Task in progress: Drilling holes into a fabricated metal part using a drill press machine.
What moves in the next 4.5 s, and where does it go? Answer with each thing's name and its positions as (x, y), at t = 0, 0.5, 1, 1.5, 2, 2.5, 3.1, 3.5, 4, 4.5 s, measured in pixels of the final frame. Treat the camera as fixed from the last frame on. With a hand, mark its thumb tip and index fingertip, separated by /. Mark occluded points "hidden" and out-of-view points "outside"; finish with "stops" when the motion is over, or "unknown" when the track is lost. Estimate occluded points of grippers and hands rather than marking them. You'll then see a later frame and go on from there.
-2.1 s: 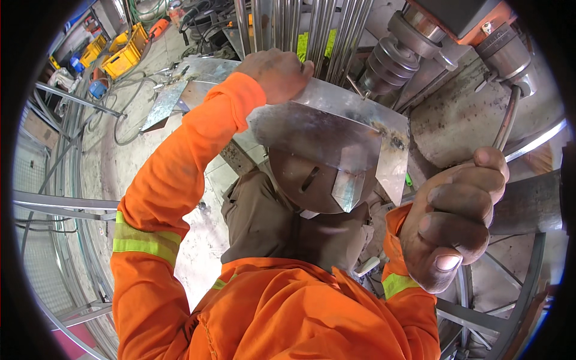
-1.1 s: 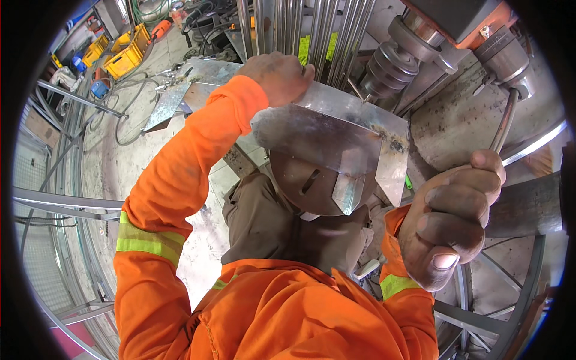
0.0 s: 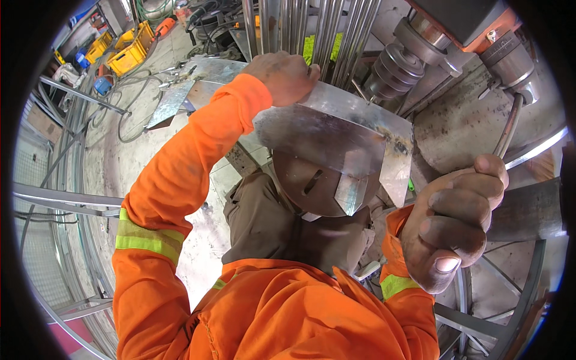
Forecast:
left hand: (306, 74)/(297, 77) (301, 77)/(295, 75) (302, 78)/(296, 75) (302, 79)/(297, 75) (311, 71)/(294, 79) (307, 72)/(296, 76) (308, 74)/(298, 78) (311, 72)/(296, 79) (316, 69)/(287, 85) (310, 71)/(295, 80)
right hand: (441, 261)/(429, 228) (441, 267)/(426, 227) (440, 267)/(427, 228) (446, 265)/(429, 226) (443, 268)/(428, 228) (443, 263)/(428, 225) (441, 261)/(429, 226) (433, 264)/(424, 225) (420, 249)/(421, 224) (416, 249)/(422, 225)

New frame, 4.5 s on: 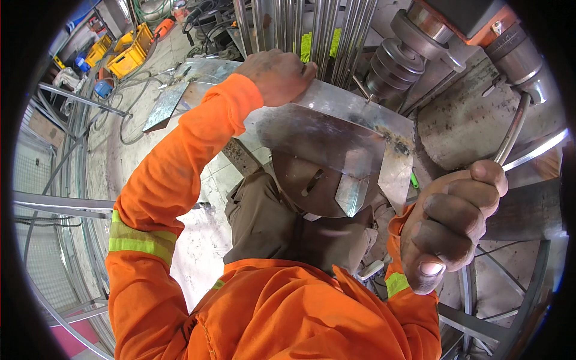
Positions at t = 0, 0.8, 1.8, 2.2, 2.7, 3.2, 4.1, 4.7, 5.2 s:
welded sheet metal part: (294, 124) (295, 124) (293, 123) (291, 123) (289, 123) (291, 123) (289, 123) (290, 126) (283, 122)
drill press feed lever with black knob: (500, 158) (499, 160) (498, 159) (495, 159) (494, 159) (494, 160) (491, 158) (480, 154) hidden
left hand: (306, 69)/(291, 78) (312, 71)/(285, 85) (310, 71)/(282, 83) (305, 72)/(287, 76) (308, 71)/(282, 79) (310, 71)/(280, 83) (310, 72)/(286, 80) (309, 69)/(277, 82) (311, 69)/(287, 84)
right hand: (412, 261)/(421, 234) (418, 263)/(421, 229) (418, 256)/(421, 227) (417, 244)/(422, 223) (410, 239)/(421, 220) (411, 240)/(422, 222) (408, 232)/(419, 218) (412, 203)/(420, 203) unknown

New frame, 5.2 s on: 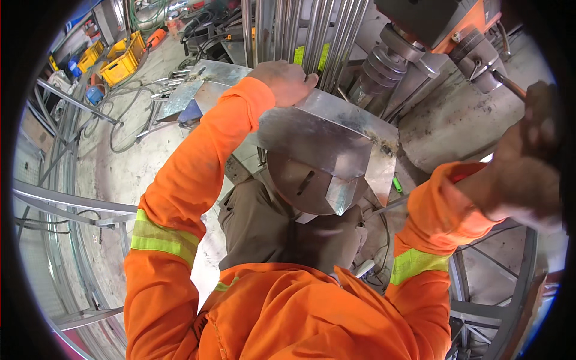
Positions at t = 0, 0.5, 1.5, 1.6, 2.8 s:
drill press feed lever with black knob: hidden hidden (505, 107) (507, 106) (491, 118)

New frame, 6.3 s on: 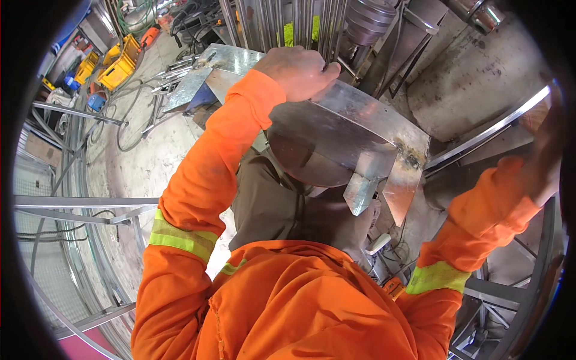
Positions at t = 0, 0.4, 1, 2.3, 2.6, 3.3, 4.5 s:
welded sheet metal part: (304, 120) (298, 118) (305, 118) (318, 152) (309, 159) (316, 153) (275, 125)
left hand: (341, 70)/(306, 92) (348, 69)/(328, 74) (304, 129)/(269, 99) (353, 108)/(327, 81) (351, 126)/(320, 82) (366, 126)/(354, 76) (293, 92)/(284, 83)

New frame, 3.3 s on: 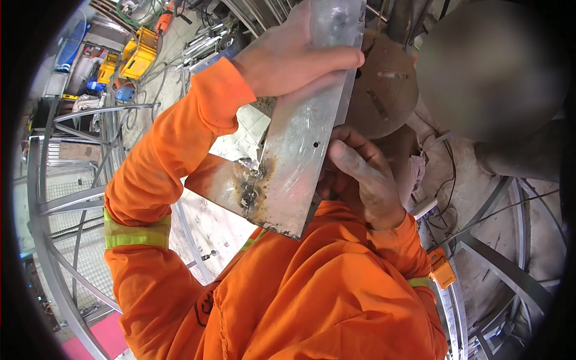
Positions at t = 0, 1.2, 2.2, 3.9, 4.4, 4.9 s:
welded sheet metal part: (311, 103) (277, 82) (287, 80) (275, 71) (274, 66) (272, 67)
left hand: (365, 60)/(346, 8) (274, 41)/(267, 35) (280, 56)/(299, 1) (306, 29)/(283, 5) (302, 30)/(285, 14) (292, 28)/(284, 19)
right hand: (339, 146)/(322, 146) (313, 120)/(319, 101) (302, 125)/(305, 113) unknown

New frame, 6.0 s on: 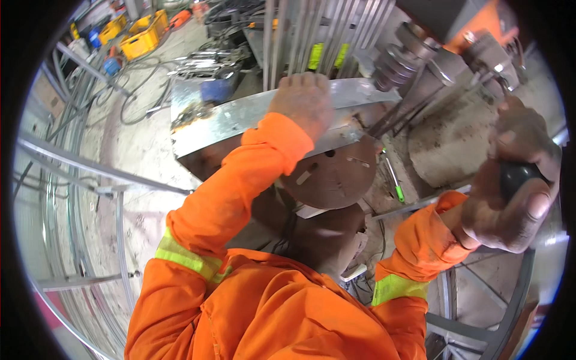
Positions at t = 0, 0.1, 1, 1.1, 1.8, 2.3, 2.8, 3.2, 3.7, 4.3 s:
right hand: (531, 209)/(498, 135) (542, 204)/(508, 140) (517, 232)/(486, 153) (518, 224)/(482, 153) (532, 210)/(488, 143) (522, 219)/(485, 146) (527, 206)/(486, 133) (528, 198)/(484, 131) (526, 203)/(484, 133) (552, 114)/(501, 89)

